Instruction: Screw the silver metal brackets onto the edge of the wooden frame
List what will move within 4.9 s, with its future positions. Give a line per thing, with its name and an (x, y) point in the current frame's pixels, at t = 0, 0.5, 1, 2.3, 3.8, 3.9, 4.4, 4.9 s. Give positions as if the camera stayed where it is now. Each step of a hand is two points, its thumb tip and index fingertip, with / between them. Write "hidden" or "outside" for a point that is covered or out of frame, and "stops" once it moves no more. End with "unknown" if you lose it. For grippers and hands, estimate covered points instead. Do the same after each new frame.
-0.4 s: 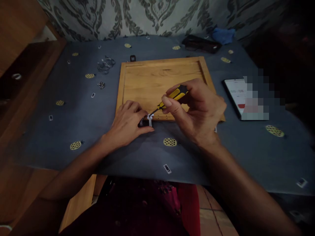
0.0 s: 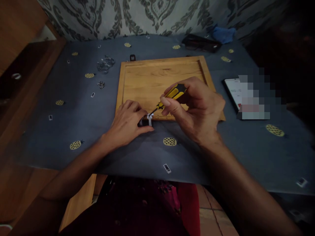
yellow and black screwdriver: (169, 97) (170, 98) (171, 100) (169, 100) (170, 100) (170, 100) (182, 94) (175, 96)
right hand: (157, 100)/(165, 100) (153, 102)/(169, 102) (152, 103)/(172, 104) (149, 106)/(164, 106) (151, 101)/(174, 108) (150, 103)/(174, 108) (163, 93)/(182, 105) (156, 97)/(176, 106)

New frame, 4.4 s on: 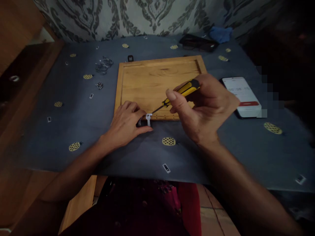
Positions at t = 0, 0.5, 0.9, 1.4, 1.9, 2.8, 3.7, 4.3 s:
yellow and black screwdriver: (179, 94) (172, 96) (170, 97) (171, 98) (170, 98) (171, 97) stops
right hand: (161, 93)/(179, 105) (153, 97)/(174, 106) (153, 98)/(170, 105) (153, 100)/(170, 106) (153, 98)/(172, 107) (155, 97)/(170, 106) (155, 98)/(170, 105) (156, 97)/(166, 100)

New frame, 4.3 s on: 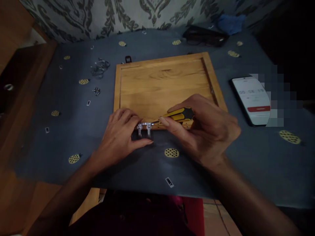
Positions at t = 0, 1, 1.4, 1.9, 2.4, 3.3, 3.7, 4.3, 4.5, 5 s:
yellow and black screwdriver: (175, 117) (179, 113) (176, 114) (173, 114) (173, 113) (165, 111) (166, 116) (171, 118) stops
left hand: (151, 138)/(144, 124) (147, 131)/(144, 116) (126, 114)/(127, 108) (84, 96)/(92, 93) (97, 96)/(93, 91) (156, 230)/(160, 215) unknown
right hand: (156, 115)/(168, 119) (164, 113)/(171, 113) (164, 110)/(170, 114) (159, 111)/(174, 122) (158, 112)/(175, 124) (152, 110)/(172, 121) (152, 112)/(173, 122) (155, 116)/(172, 123) (155, 117)/(171, 126) (159, 114)/(178, 127)

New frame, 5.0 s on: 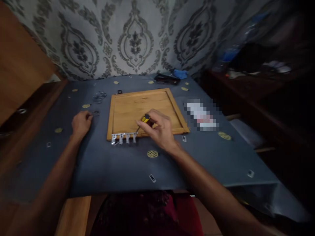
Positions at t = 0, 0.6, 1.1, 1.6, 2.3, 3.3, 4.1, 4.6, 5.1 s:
small metal screw: hidden hidden (91, 120) (116, 114) (135, 127) (139, 131) stops
left hand: (93, 116)/(94, 117) (91, 119)/(91, 121) (91, 117)/(91, 117) (116, 116)/(115, 114) (137, 128)/(134, 127) (137, 133)/(138, 127) (136, 133)/(139, 126) (136, 133)/(138, 130) (138, 133)/(137, 128)

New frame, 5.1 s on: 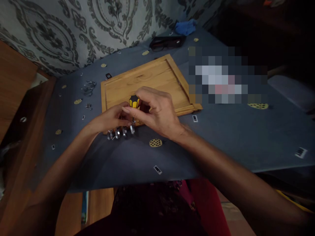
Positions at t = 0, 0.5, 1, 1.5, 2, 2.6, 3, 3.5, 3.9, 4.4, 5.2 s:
left hand: (133, 124)/(131, 117) (139, 134)/(131, 118) (136, 132)/(131, 126) (137, 134)/(131, 125) (137, 137)/(127, 125) (138, 135)/(130, 125) (137, 135)/(131, 124) (138, 135)/(132, 124) (138, 135)/(132, 125) (138, 134)/(132, 124) (137, 133)/(132, 125)
right hand: (120, 106)/(141, 111) (120, 106)/(142, 111) (122, 106)/(140, 112) (123, 107)/(138, 113) (123, 108)/(138, 112) (122, 109)/(137, 112) (123, 109)/(136, 111) (122, 103)/(138, 108) (122, 104)/(139, 110) (118, 108)/(139, 113) (120, 109)/(132, 114)

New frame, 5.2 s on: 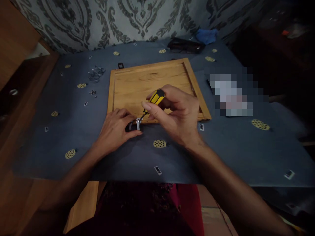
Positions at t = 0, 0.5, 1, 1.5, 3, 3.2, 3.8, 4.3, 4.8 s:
yellow and black screwdriver: (154, 102) (143, 95) (135, 98) (132, 97) (141, 94) (138, 93) (127, 94) (133, 97) (138, 94)
right hand: (140, 102)/(150, 109) (127, 99)/(141, 106) (121, 105)/(140, 102) (127, 104)/(125, 102) (128, 97)/(142, 97) (128, 98)/(131, 93) (115, 97)/(129, 96) (124, 102)/(126, 97) (129, 97)/(129, 93)

